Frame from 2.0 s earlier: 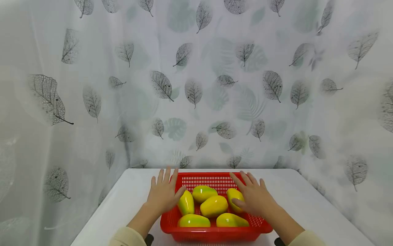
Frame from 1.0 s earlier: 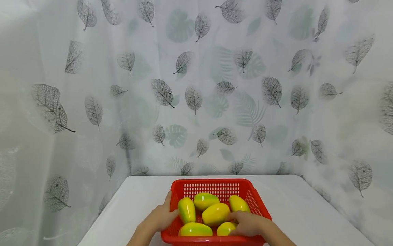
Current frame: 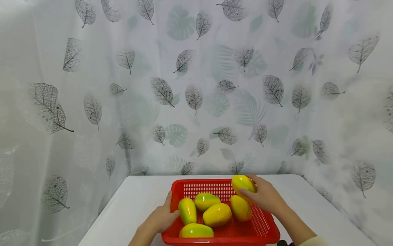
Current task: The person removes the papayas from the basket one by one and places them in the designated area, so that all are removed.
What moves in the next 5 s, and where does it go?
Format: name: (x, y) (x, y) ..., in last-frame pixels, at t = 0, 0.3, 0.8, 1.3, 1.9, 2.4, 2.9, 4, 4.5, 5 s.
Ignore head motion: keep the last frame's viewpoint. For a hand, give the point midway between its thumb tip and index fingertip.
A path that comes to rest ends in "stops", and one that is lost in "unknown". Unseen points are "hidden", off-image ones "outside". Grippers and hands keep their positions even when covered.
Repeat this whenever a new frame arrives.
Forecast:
yellow-green papaya: (244, 187) (259, 185) (269, 188) (273, 202) (272, 206) stops
right hand: (244, 184) (262, 182) (275, 187) (277, 200) (277, 206) (278, 203) (278, 193) (262, 172) (246, 170) (233, 172)

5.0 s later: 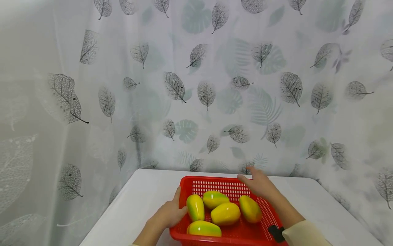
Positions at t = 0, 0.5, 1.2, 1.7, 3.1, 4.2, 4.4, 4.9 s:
yellow-green papaya: (225, 214) (225, 214) (225, 214) (225, 214) (224, 214) (226, 223) stops
right hand: (244, 173) (234, 173) (222, 188) (221, 195) (225, 213) (228, 221) stops

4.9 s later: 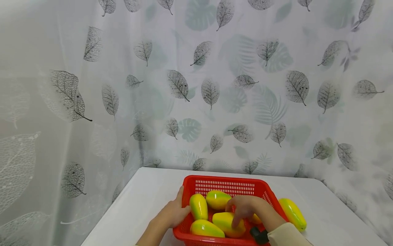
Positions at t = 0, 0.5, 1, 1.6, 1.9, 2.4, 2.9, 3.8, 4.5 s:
yellow-green papaya: (229, 224) (231, 220) (231, 216) (235, 205) (237, 197) (242, 193) (252, 192) (274, 187) (289, 188)
right hand: (231, 221) (233, 217) (234, 213) (238, 202) (240, 196) (246, 192) (256, 190) (278, 185) (295, 186)

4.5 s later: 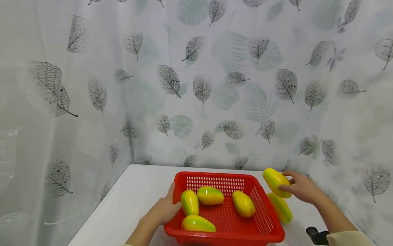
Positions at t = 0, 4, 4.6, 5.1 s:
yellow-green papaya: (278, 183) hidden (302, 212) (302, 212)

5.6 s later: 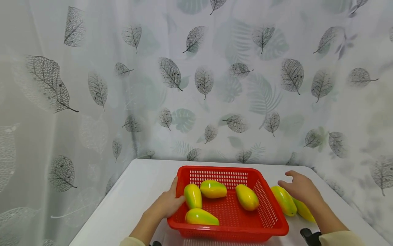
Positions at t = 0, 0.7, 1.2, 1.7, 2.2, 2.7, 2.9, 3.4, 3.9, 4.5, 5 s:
right hand: (286, 181) (272, 176) (263, 173) (256, 171) (248, 173) (245, 175) (244, 177) (241, 184) (240, 188) (240, 195) (239, 195)

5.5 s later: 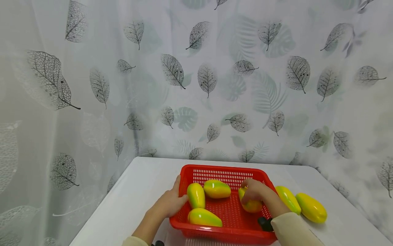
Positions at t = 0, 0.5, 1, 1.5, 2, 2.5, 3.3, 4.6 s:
yellow-green papaya: (251, 200) (250, 200) (249, 197) (248, 192) (248, 188) (250, 186) (256, 178) (273, 177)
right hand: (243, 196) (243, 196) (242, 193) (241, 188) (242, 184) (244, 182) (252, 173) (269, 170)

